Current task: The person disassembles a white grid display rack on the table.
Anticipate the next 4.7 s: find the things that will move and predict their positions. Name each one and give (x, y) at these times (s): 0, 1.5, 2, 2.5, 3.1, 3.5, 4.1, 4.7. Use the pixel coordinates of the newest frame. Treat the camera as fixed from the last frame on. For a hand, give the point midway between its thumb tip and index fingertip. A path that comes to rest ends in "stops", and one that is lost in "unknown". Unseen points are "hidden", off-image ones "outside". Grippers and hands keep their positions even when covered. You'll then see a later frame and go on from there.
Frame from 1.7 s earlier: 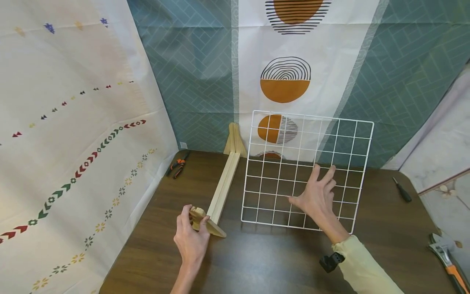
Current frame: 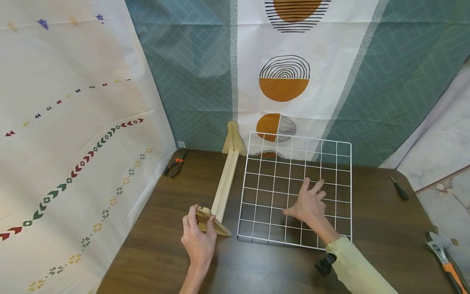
white wire grid panel: (297, 189) (289, 196) stops
right hand: (295, 194) (288, 198) (287, 200) stops

